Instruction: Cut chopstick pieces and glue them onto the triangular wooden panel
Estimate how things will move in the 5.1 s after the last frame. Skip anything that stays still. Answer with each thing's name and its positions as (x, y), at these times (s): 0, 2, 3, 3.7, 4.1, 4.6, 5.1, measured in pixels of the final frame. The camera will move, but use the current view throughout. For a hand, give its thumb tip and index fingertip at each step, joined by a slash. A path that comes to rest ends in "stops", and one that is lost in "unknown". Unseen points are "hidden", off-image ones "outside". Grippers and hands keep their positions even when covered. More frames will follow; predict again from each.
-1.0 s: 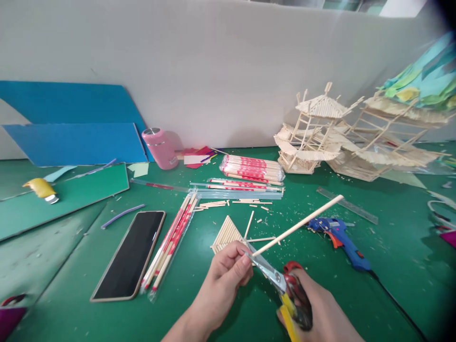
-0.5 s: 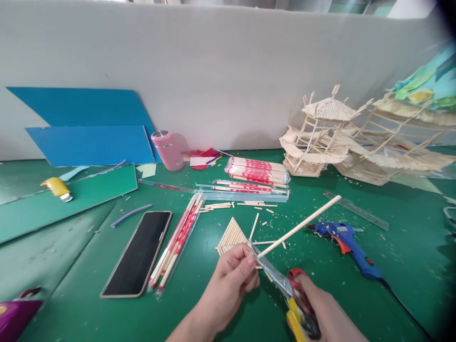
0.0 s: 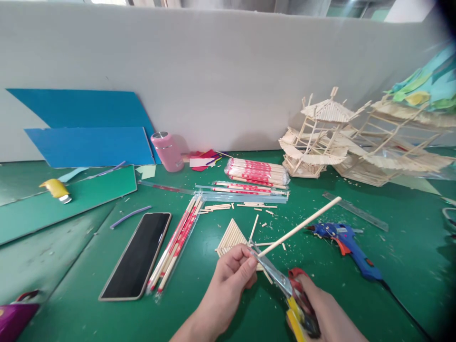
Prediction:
scissors with red and yellow handles: (292, 295) hidden (347, 280) stops
long wooden chopstick: (299, 227) (260, 201) (312, 264) (311, 270) (313, 270) (287, 281) (274, 214)
short chopstick piece: hidden hidden hidden hidden hidden (272, 281) (264, 263)
left hand: (257, 256)/(254, 266) (241, 243)/(244, 259) (267, 280)/(271, 288) (265, 277)/(266, 291) (265, 274)/(263, 292) (271, 274)/(268, 289) (265, 260)/(269, 272)

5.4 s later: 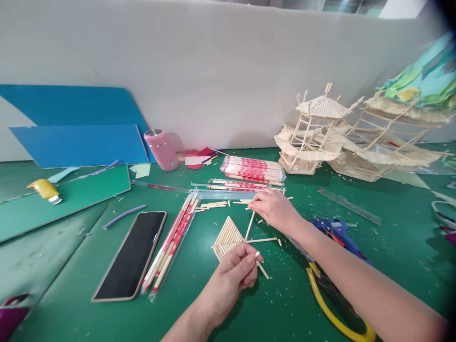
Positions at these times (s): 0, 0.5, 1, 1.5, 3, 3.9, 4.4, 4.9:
scissors with red and yellow handles: (319, 273) (319, 273) (320, 266) (324, 272) (269, 274) hidden hidden hidden
long wooden chopstick: (249, 202) (271, 203) stops
left hand: (257, 253)/(260, 263) (257, 254)/(262, 262) (257, 253)/(259, 261) (259, 257)/(262, 265) (261, 258)/(266, 263) (254, 256)/(261, 264) (256, 259)/(261, 270) (256, 261)/(262, 273)
right hand: (251, 209)/(250, 205) (292, 223)/(287, 220) (333, 286)/(328, 257) (340, 297)/(337, 270) (284, 302)/(280, 263) unknown

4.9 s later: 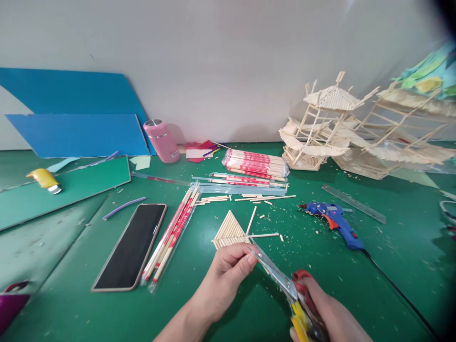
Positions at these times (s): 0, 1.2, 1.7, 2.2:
short chopstick piece: (254, 252) (253, 249) (253, 252) (261, 264)

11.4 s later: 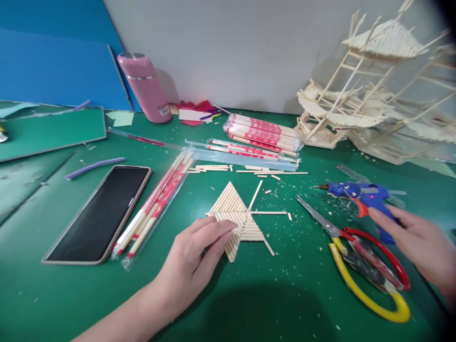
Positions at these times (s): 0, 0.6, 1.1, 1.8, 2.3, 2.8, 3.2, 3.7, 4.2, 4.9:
short chopstick piece: (234, 230) (245, 239) (253, 246) (249, 242) (249, 241) (246, 240) (245, 240) (251, 240) (252, 240) (255, 240)
left hand: (226, 235)/(238, 233) (235, 275)/(251, 231) (226, 236)/(237, 225) (233, 240)/(242, 245) (233, 241)/(243, 245) (232, 241)/(242, 244) (232, 240)/(242, 245) (231, 239)/(242, 243) (232, 240)/(241, 243) (247, 243)/(246, 245)

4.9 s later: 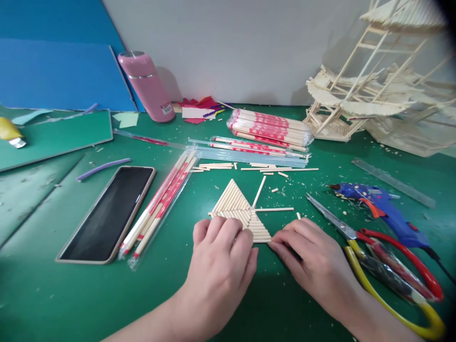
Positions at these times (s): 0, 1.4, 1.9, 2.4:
left hand: (252, 245)/(252, 247) (255, 239)/(259, 234) (255, 242)/(261, 239) (242, 248)/(254, 240)

